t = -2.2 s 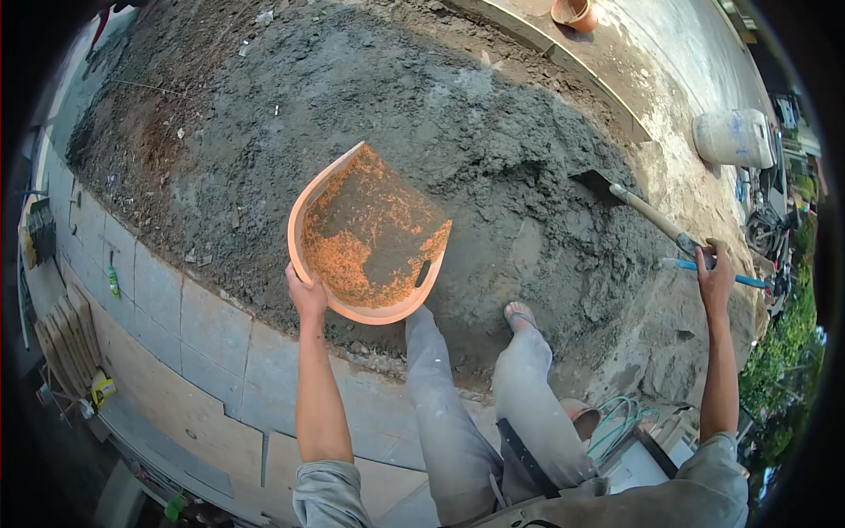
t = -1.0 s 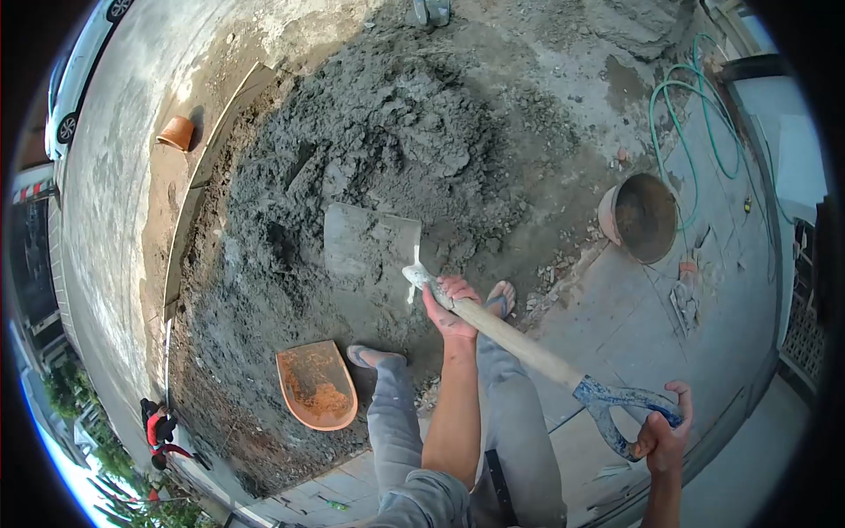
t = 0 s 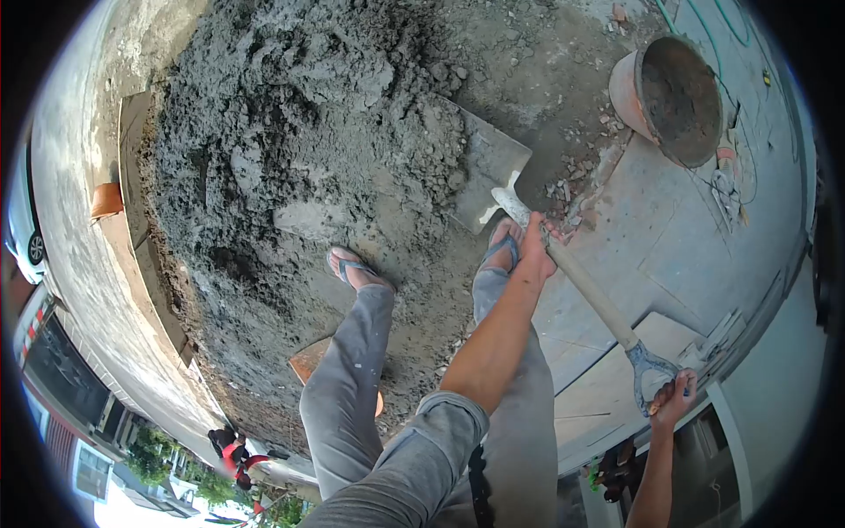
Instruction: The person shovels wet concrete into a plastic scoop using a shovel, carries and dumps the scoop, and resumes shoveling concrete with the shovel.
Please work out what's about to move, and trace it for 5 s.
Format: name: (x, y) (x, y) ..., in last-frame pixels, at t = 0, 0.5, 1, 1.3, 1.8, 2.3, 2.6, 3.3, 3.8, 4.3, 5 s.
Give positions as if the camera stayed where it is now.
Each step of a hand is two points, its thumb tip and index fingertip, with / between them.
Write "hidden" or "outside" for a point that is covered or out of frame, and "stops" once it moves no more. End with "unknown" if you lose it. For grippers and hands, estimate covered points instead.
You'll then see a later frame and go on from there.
wooden shovel with blue D-grip: (568, 264) (461, 285) (595, 282) (452, 244) (247, 319) (93, 296) hidden (53, 383) (597, 179) (524, 46) (382, 93)
left hand: (542, 208)/(544, 217) (368, 172)/(383, 180) (566, 219)/(566, 230) (425, 191)/(426, 201) (228, 221)/(237, 230) (115, 277)/(129, 262) (246, 375)/(255, 366) (191, 369)/(205, 355) (398, 44)/(414, 59) (448, 18)/(450, 27) (271, 51)/(281, 57)
right hand: (685, 367)/(682, 373) (572, 475)/(617, 447) (710, 393)/(709, 387) (595, 347)/(590, 351) outside (136, 490)/(119, 501) unknown

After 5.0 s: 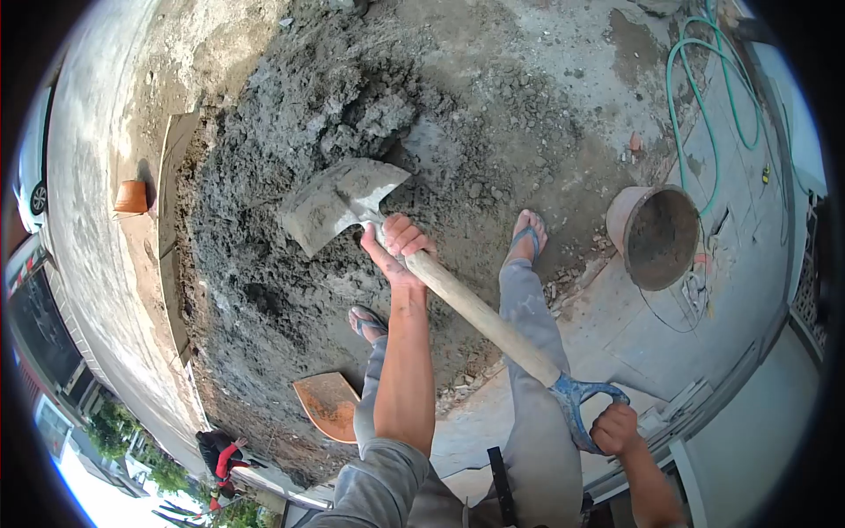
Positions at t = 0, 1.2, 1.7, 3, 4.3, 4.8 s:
wooden shovel with blue D-grip: (462, 301) (523, 210) (442, 343) hidden hidden (136, 431)
left hand: (380, 219)/(390, 232) (471, 156)/(471, 168) (346, 238)/(355, 254) (318, 446)/(323, 443) (334, 472)/(338, 468) (335, 474)/(338, 469)
right hand: (587, 434)/(610, 430) (661, 291)/(660, 303) (571, 494)/(605, 489) unknown

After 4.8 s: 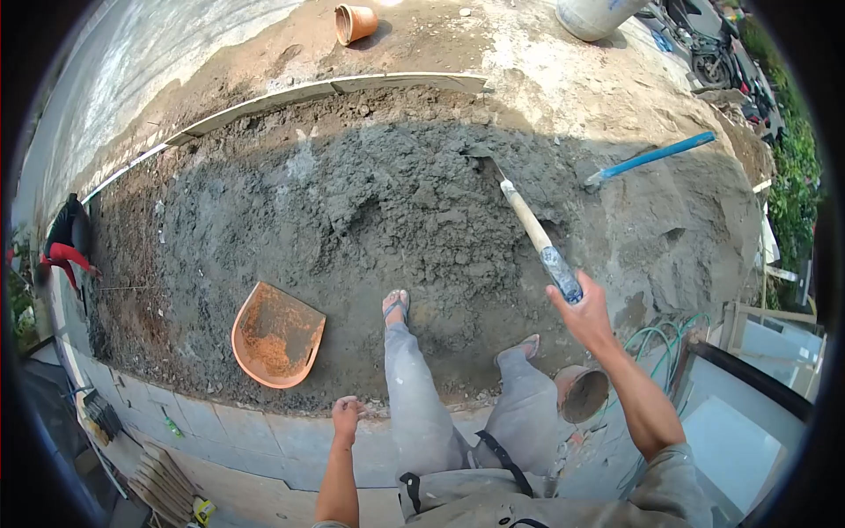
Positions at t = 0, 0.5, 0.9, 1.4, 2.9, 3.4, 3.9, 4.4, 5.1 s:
wooden shovel with blue D-grip: (527, 218) (549, 138) (569, 179) (477, 161) (443, 221) (498, 157) (499, 219) (423, 225) (382, 249)
left hand: (354, 394)/(356, 392) (365, 399)/(368, 400) (353, 393)/(355, 391) (358, 400)/(360, 399) (355, 395)/(357, 393) (354, 407)/(357, 406) (378, 364)/(381, 361) (355, 385)/(358, 382) (352, 403)/(355, 401)
right hand: (571, 271)/(587, 277) (654, 141)/(664, 139) (653, 248)/(669, 241) (506, 201)/(525, 196) (476, 269)/(493, 260) (628, 188)/(643, 162) (650, 324)/(680, 299) (483, 276)/(506, 271) (405, 312)/(430, 302)

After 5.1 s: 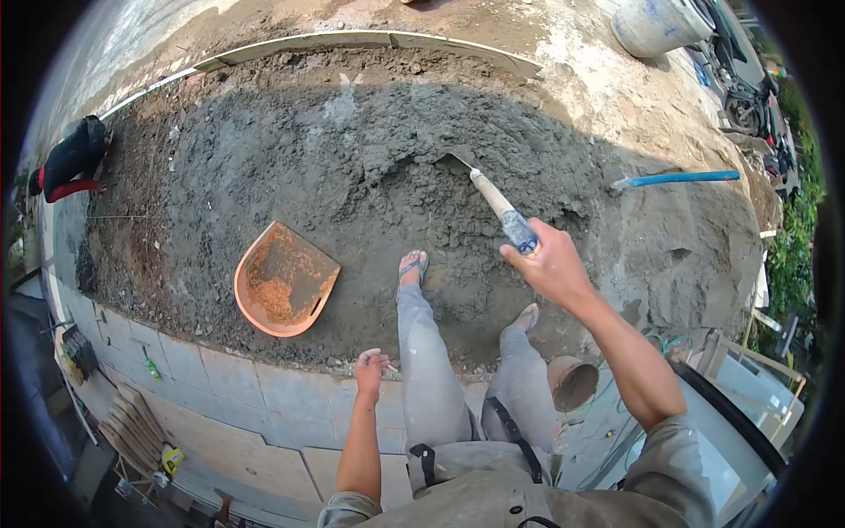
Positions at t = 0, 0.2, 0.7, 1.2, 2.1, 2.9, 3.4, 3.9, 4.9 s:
wooden shovel with blue D-grip: (491, 195) (607, 189) (566, 186) (555, 213) (616, 255) (588, 280) (577, 289) (581, 281) (572, 313)
left hand: (375, 359)/(378, 357) (373, 349)/(375, 347) (376, 346)/(379, 344) (389, 327)/(391, 325) (537, 273)/(537, 282) unknown
right hand: (506, 261)/(528, 256) (748, 261)/(753, 263) (626, 244)/(640, 244) (589, 286)/(600, 276) (618, 344)/(628, 346) unknown

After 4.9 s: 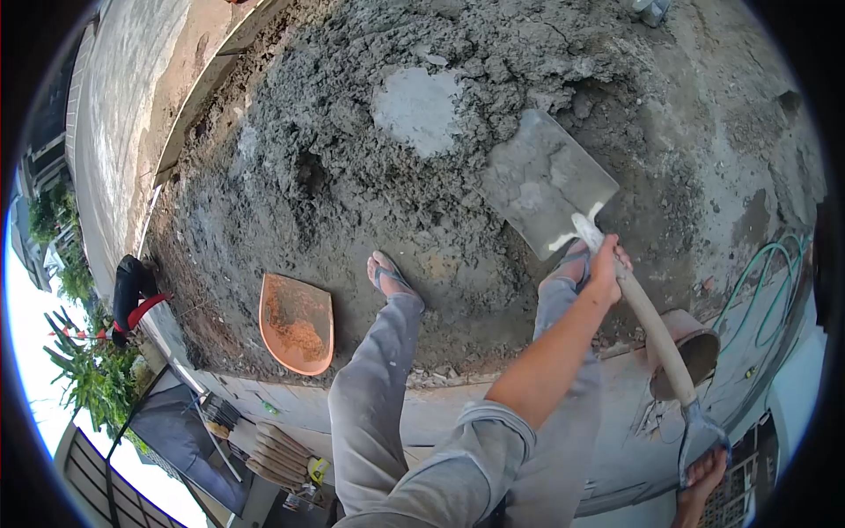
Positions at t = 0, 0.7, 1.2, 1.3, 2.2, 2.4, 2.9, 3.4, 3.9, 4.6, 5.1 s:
wooden shovel with blue D-grip: (636, 297) (543, 273) (325, 355) (311, 368) (669, 410) (651, 342) (528, 265) (304, 339) (276, 383) (613, 298) (540, 295)
left hand: (619, 235)/(618, 246) (496, 208)/(497, 226) (286, 317)/(292, 322) (287, 333)/(293, 339) (654, 332)/(644, 349) (607, 251)/(602, 267) (484, 202)/(485, 213) (265, 305)/(273, 313) (246, 342)/(253, 346) (596, 235)/(594, 247) (498, 224)/(499, 234)
right hand: (722, 452)/(711, 458) (673, 371)/(668, 379) (459, 426)/(468, 430) (414, 435)/(419, 437) (703, 418)/(696, 419) (698, 387)/(694, 384) (666, 353)/(663, 375) (474, 444)/(502, 423) (386, 491)/(411, 489) (713, 444)/(700, 454) (671, 399)/(655, 419)

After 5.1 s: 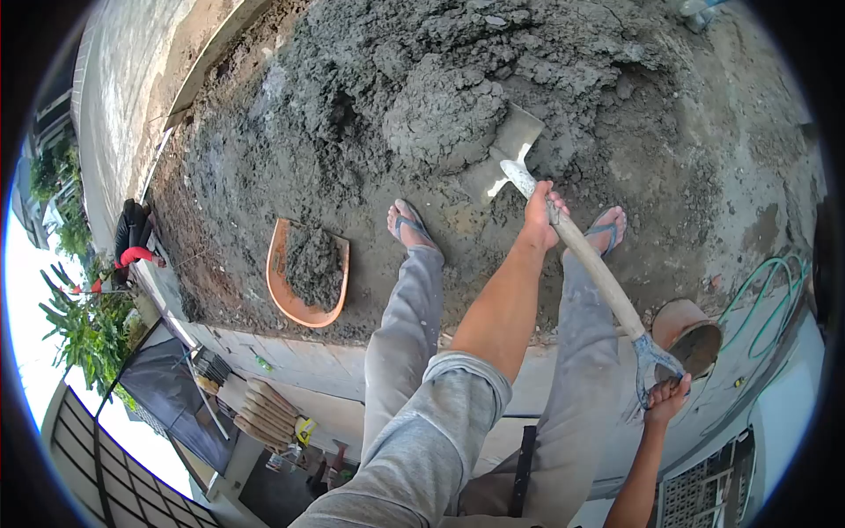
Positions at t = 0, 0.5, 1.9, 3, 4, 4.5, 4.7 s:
wooden shovel with blue D-grip: (581, 251) (328, 313) (475, 188) (296, 315) (355, 161) (288, 163) (258, 219)
left hand: (547, 177)/(547, 186) (279, 267)/(283, 278) (468, 130)/(465, 140) (275, 289)/(279, 290) (281, 211)/(308, 188) (287, 337)/(293, 332) (272, 368)/(277, 364)
right hand: (690, 372)/(673, 391) (515, 438)/(545, 405) (589, 371)/(570, 390) (387, 391)/(391, 390) (574, 486)/(577, 494) (396, 403)/(366, 389) (346, 426)/(312, 416)

